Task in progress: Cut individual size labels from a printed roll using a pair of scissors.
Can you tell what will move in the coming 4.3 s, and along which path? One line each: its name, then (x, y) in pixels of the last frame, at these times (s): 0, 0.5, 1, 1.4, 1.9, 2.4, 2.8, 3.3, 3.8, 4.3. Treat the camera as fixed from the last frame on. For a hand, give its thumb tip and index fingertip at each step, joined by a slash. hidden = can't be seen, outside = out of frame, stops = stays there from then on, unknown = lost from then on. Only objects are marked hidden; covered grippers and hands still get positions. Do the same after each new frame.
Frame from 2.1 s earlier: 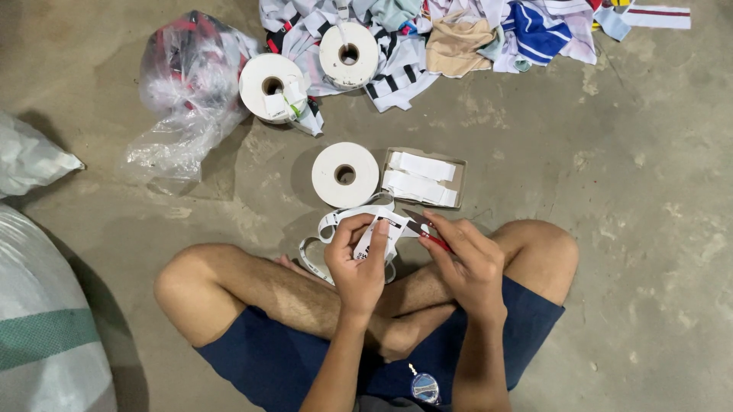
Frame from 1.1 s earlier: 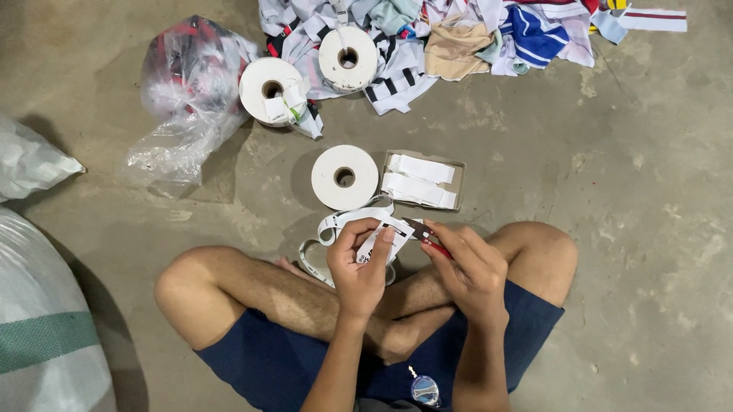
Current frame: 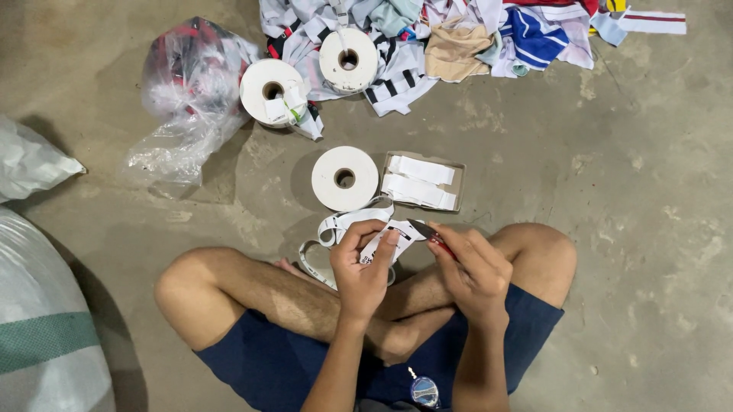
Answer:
single white label: (387, 240) (379, 231) (377, 235) (385, 233) (383, 235) (388, 243) (389, 217) stops
left hand: (394, 231)/(389, 228) (380, 224)/(380, 231) (375, 224)/(382, 225) (391, 230)/(394, 235) (376, 224)/(384, 227) (379, 221)/(385, 224) (381, 227)/(379, 215) (386, 228)/(381, 216) (391, 228)/(384, 215) (393, 225)/(387, 218)
right hand: (427, 239)/(429, 224) (405, 219)/(409, 224) (416, 232)/(426, 224) (401, 223)/(402, 220) (430, 186)/(422, 186) (437, 178)/(432, 173) (435, 185)/(436, 184) (408, 181)/(405, 175) (464, 173)/(462, 182) (403, 222)/(403, 216)

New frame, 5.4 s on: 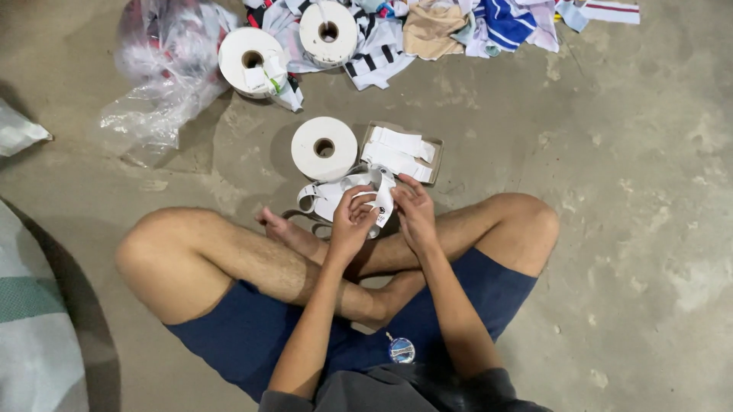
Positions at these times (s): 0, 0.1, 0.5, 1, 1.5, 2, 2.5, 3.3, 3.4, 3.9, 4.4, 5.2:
printed white label strip: (377, 195) (385, 196) (382, 195) (375, 174) (370, 173) (372, 174) (372, 172) stops
single white label: (366, 204) (370, 201) (381, 191) (382, 177) (382, 181) (382, 180) stops
left hand: (378, 211)/(367, 186) (379, 216)/(368, 187) (381, 191)/(372, 170) (381, 189)/(375, 158) (378, 190)/(378, 165) (381, 186)/(381, 164) (378, 182)/(372, 178) (384, 179)/(382, 172) stops
right hand: (391, 191)/(399, 176) (394, 189)/(403, 177) (383, 194)/(394, 176) (382, 186)/(389, 159) (385, 193)/(387, 170) (388, 187)/(389, 178) (387, 180)/(386, 179) (388, 180)/(389, 175) (387, 181)/(388, 176) (390, 179)/(390, 174) stops

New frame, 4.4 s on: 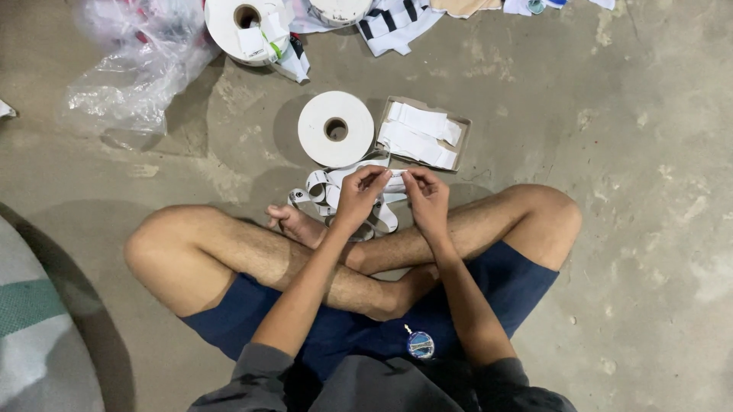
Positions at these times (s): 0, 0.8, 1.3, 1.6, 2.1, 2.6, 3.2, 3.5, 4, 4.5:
printed white label strip: (392, 190) (392, 191) (391, 192) (388, 193) (390, 194) (392, 194) (392, 195) (390, 196) (400, 215) (400, 192)
single white label: (396, 173) (397, 172) (396, 173) (394, 173) (394, 174) (395, 174) (396, 176) (402, 181) (445, 213) (455, 226)
left hand: (390, 172)/(392, 170) (393, 177)/(391, 168) (392, 177)/(391, 165) (393, 175)/(394, 168) (392, 176)/(393, 169) (393, 177)/(394, 172) (393, 177)/(393, 169) (396, 181)/(399, 177) (431, 207)/(439, 207) (437, 221)/(446, 219)
right hand: (405, 173)/(404, 169) (407, 174)/(408, 169) (403, 177)/(407, 169) (401, 177)/(405, 171) (401, 177)/(403, 171) (401, 178)/(403, 174) (405, 178)/(406, 172) (408, 182)/(410, 181) (448, 211)/(455, 209) (443, 228)/(455, 218)

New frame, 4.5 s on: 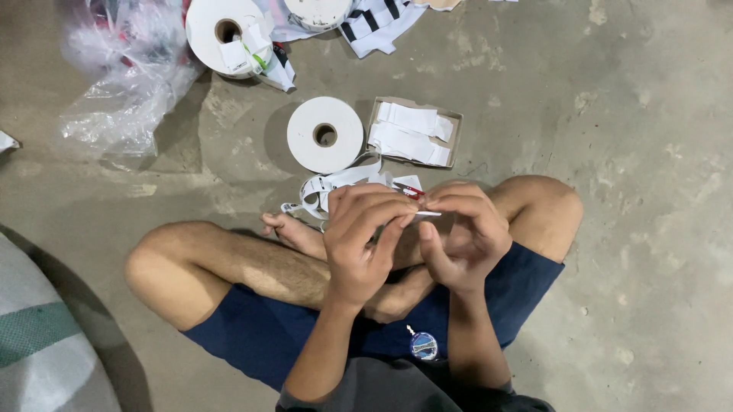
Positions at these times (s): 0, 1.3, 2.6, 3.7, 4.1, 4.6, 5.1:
single white label: (426, 213) (413, 215) (379, 160) (362, 175) stops
left hand: (408, 209)/(417, 206) (396, 207)/(402, 210) (374, 164)/(373, 162) (363, 165)/(364, 165) (369, 170)/(372, 170) (361, 167)/(365, 169) (361, 166)/(366, 169)
right hand: (418, 216)/(430, 205) (424, 222)/(433, 204) (406, 164)/(406, 160) (411, 183)/(403, 173) (395, 185)/(391, 169) (394, 189)/(397, 169) (389, 190)/(392, 172)

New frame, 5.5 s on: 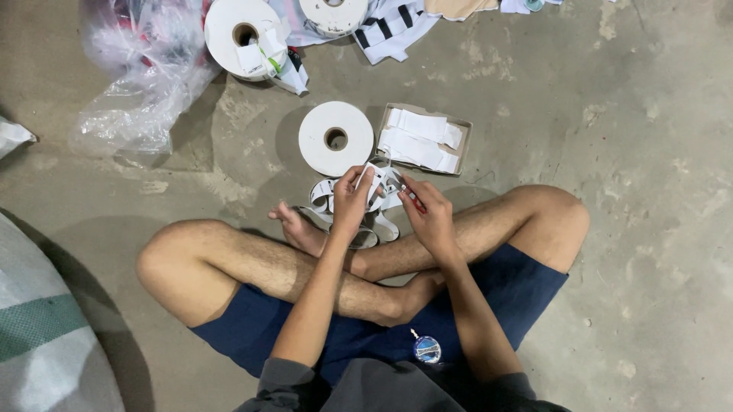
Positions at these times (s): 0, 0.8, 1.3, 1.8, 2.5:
left hand: (369, 168)/(372, 171) (382, 172)/(384, 175) stops

